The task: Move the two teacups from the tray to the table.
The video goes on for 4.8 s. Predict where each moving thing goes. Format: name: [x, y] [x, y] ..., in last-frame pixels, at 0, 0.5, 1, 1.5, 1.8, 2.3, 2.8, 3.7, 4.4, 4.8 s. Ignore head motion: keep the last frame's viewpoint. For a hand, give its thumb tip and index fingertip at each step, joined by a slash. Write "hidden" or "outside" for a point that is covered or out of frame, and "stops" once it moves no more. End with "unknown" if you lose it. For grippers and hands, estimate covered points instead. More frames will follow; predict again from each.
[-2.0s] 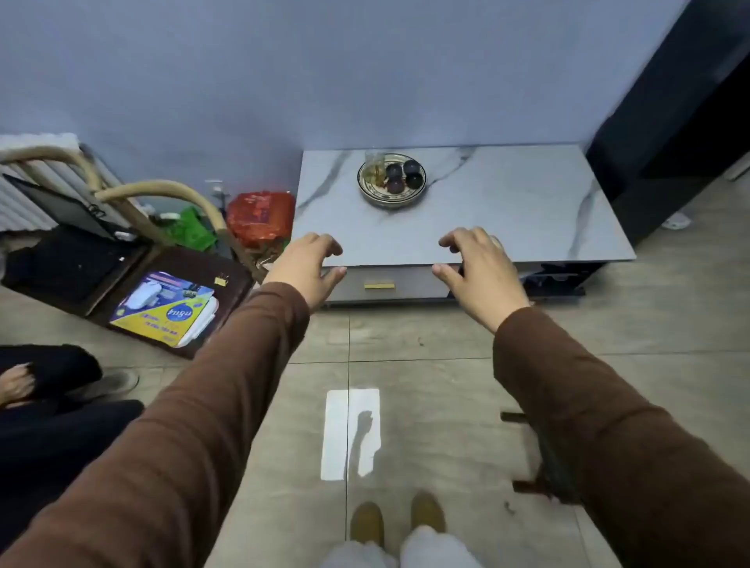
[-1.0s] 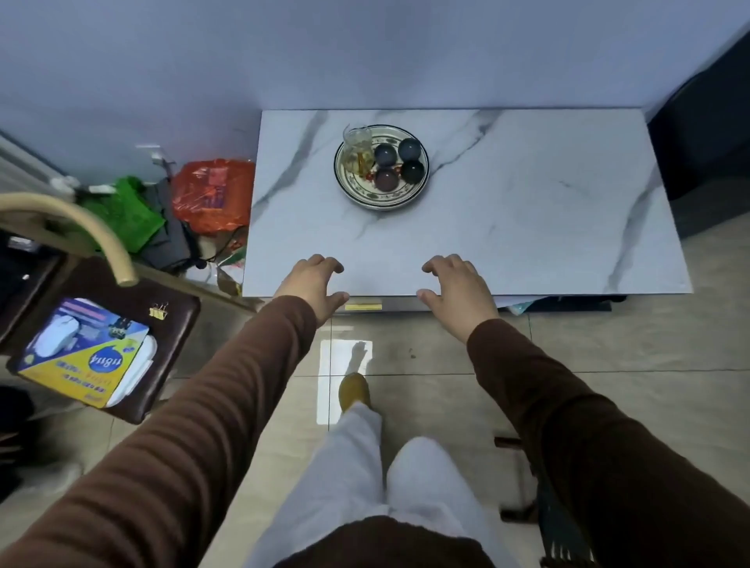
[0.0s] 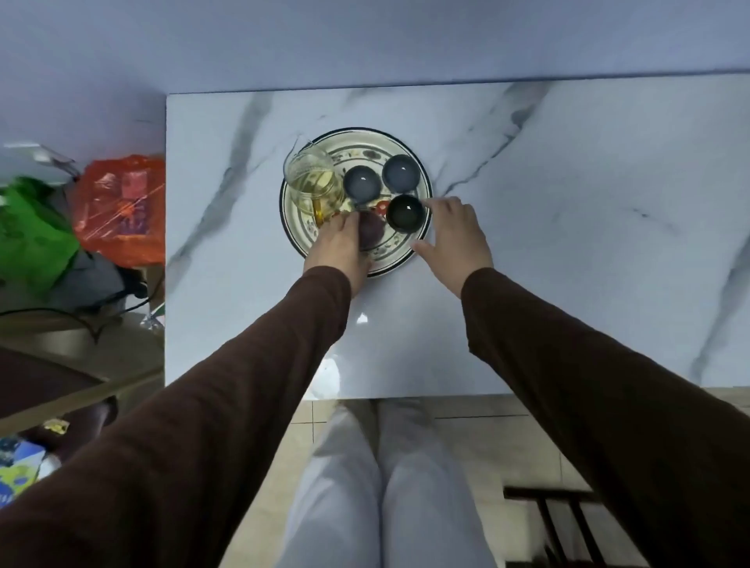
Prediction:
purple-brown teacup: [368, 230] [369, 228] [427, 242] [578, 300] [618, 276] [670, 246] [677, 217] [658, 216] stops
dark green teacup: [405, 213] [403, 213] [487, 241] [671, 305] [703, 272] outside [740, 209] [703, 208] stops
left hand: [370, 257]/[353, 212] [379, 244]/[355, 202] [432, 263]/[418, 215] [588, 325]/[577, 282] [629, 300]/[618, 258] [679, 268]/[669, 226] [683, 237]/[677, 200] [662, 235]/[655, 200] [636, 274]/[623, 235] [551, 299]/[538, 257]
right hand: [414, 241]/[428, 204] [393, 230]/[413, 196] [470, 257]/[500, 229] [654, 320]/[688, 295] [685, 286]/[720, 262] outside [736, 224]/outside [701, 227]/[721, 198] [710, 251]/[713, 227] [624, 282]/[621, 257]

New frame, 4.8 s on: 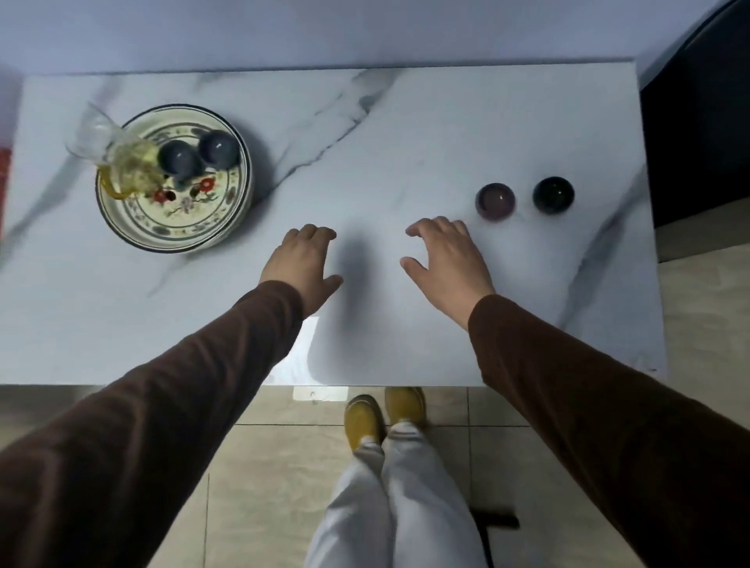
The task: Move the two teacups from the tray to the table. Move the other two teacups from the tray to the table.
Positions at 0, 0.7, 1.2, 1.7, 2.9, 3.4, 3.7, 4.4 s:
blue-gray teacup: [179, 159] [179, 159] [179, 159] [180, 159] [370, 261] [455, 278] [492, 278] [504, 268]
blue-gray teacup: [219, 150] [219, 150] [219, 148] [230, 146] [434, 279] [525, 287] [559, 277] [559, 259]
left hand: [340, 274]/[331, 231] [200, 206]/[166, 171] [200, 166]/[157, 175] [193, 148]/[167, 178] [372, 290]/[362, 245] [454, 305]/[448, 261] [497, 301]/[483, 261] [511, 290]/[496, 252]
right hand: [408, 256]/[412, 232] [236, 205]/[253, 177] [224, 174]/[223, 125] [221, 168]/[225, 125] [409, 298]/[442, 261] [503, 305]/[535, 268] [542, 295]/[569, 259] [551, 279]/[569, 245]

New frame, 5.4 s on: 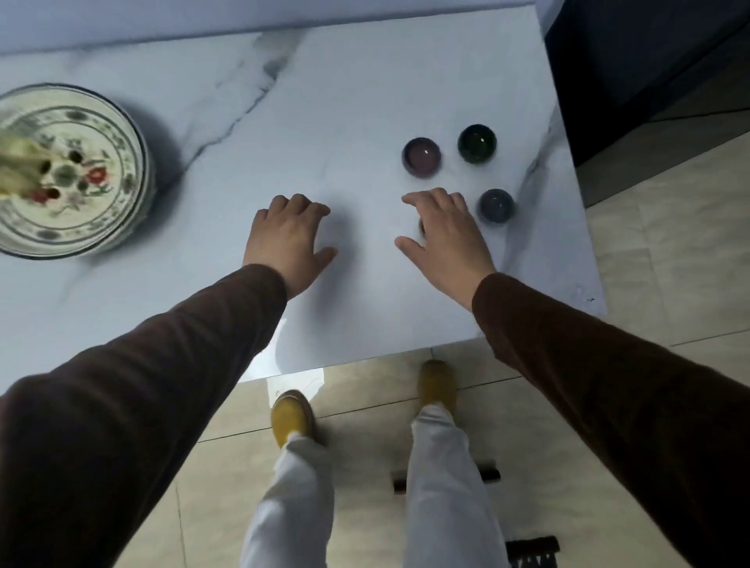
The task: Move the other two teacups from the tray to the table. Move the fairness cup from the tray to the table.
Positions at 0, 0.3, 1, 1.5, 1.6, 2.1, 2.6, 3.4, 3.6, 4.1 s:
glass fairness cup with yellow handle: [16, 163] [16, 163] [16, 163] [16, 163] [16, 163] [18, 150] [169, 214] [444, 249] [477, 225] [514, 172]
left hand: [334, 246]/[324, 209] [238, 259]/[231, 219] outside outside outside outside [81, 250]/[96, 214] [363, 275]/[371, 240] [400, 247]/[406, 210] [442, 204]/[434, 166]
right hand: [400, 237]/[408, 200] [296, 247]/[301, 215] [25, 234]/[49, 207] outside outside outside [156, 252]/[133, 266] [476, 283]/[457, 296] [516, 248]/[499, 265] [577, 180]/[570, 201]

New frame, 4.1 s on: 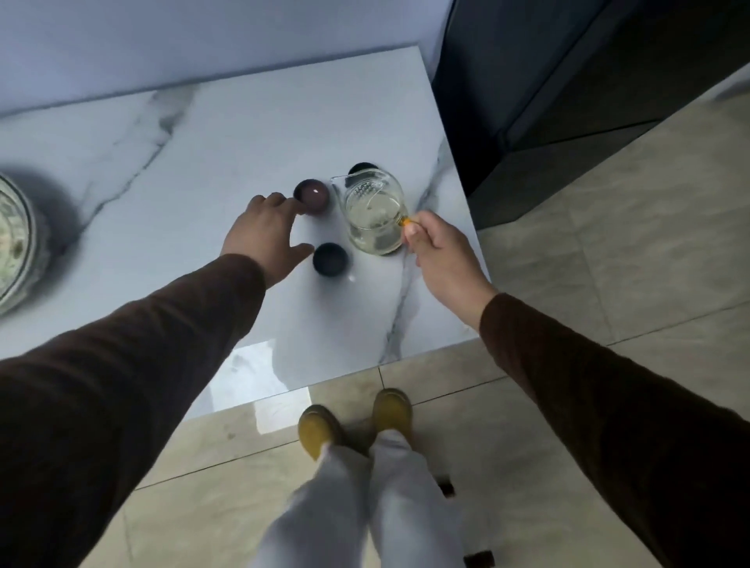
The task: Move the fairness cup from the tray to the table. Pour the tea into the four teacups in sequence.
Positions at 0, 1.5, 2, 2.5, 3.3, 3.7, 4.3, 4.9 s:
glass fairness cup with yellow handle: [375, 212] [354, 150] [351, 152] [344, 158] [338, 162] [338, 158] [336, 157] [357, 163]
left hand: [308, 248]/[301, 213] [320, 215]/[310, 181] [316, 210]/[307, 180] [316, 211]/[308, 180] [317, 212]/[309, 183] [318, 212]/[308, 181] [317, 212]/[307, 180] [309, 221]/[291, 174]
right hand: [410, 223]/[408, 242] [347, 143]/[367, 144] [335, 152]/[359, 141] [324, 163]/[349, 149] [318, 169]/[338, 153] [316, 166]/[339, 149] [316, 166]/[339, 146] [343, 157]/[368, 158]

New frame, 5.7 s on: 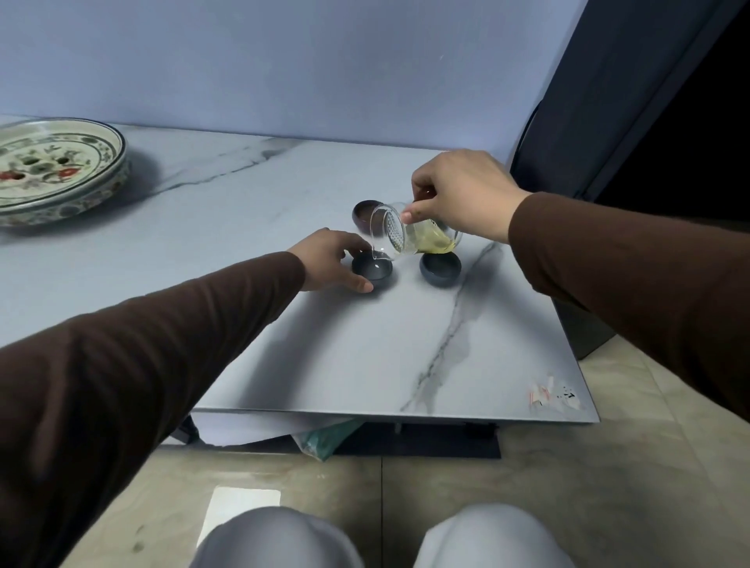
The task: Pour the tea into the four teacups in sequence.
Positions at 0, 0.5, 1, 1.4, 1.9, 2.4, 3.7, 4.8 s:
glass fairness cup with yellow handle: [417, 231] [406, 225] [406, 222] [407, 220] [434, 222] [476, 181] [467, 172] [463, 163]
left hand: [372, 286]/[372, 251] [370, 284]/[370, 252] [370, 284]/[369, 252] [370, 285]/[370, 252] [370, 285]/[371, 251] [393, 219]/[392, 188] [433, 227]/[427, 199] [432, 227]/[427, 199]
right hand: [398, 216]/[429, 205] [389, 213]/[417, 198] [389, 205]/[415, 190] [390, 203]/[415, 186] [417, 201]/[449, 197] [471, 149]/[499, 162] [459, 162]/[480, 147] [455, 152]/[478, 139]

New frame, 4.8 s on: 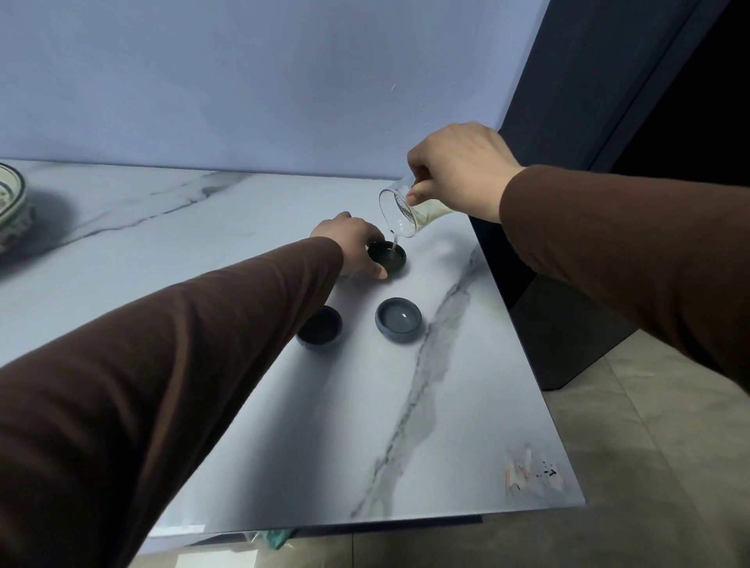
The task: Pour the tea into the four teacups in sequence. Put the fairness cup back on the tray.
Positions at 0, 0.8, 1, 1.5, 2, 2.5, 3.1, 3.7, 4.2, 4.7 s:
glass fairness cup with yellow handle: [415, 206] [454, 242] [452, 263] [429, 296] [421, 286] [422, 274] [427, 275] [433, 282] [460, 290] [386, 248]
left hand: [388, 272]/[383, 239] [392, 296]/[378, 258] [404, 334]/[387, 288] [400, 342]/[389, 305] [401, 341]/[391, 300] [402, 339]/[391, 296] [401, 341]/[392, 298] [402, 340]/[392, 299] [400, 339]/[388, 284] [328, 272]/[323, 249]
right hand: [406, 194]/[429, 180] [443, 215]/[481, 219] [437, 242]/[469, 236] [419, 284]/[450, 270] [420, 288]/[447, 277] [425, 286]/[444, 276] [434, 288]/[453, 279] [430, 292]/[455, 279] [464, 248]/[498, 278] [405, 204]/[424, 232]

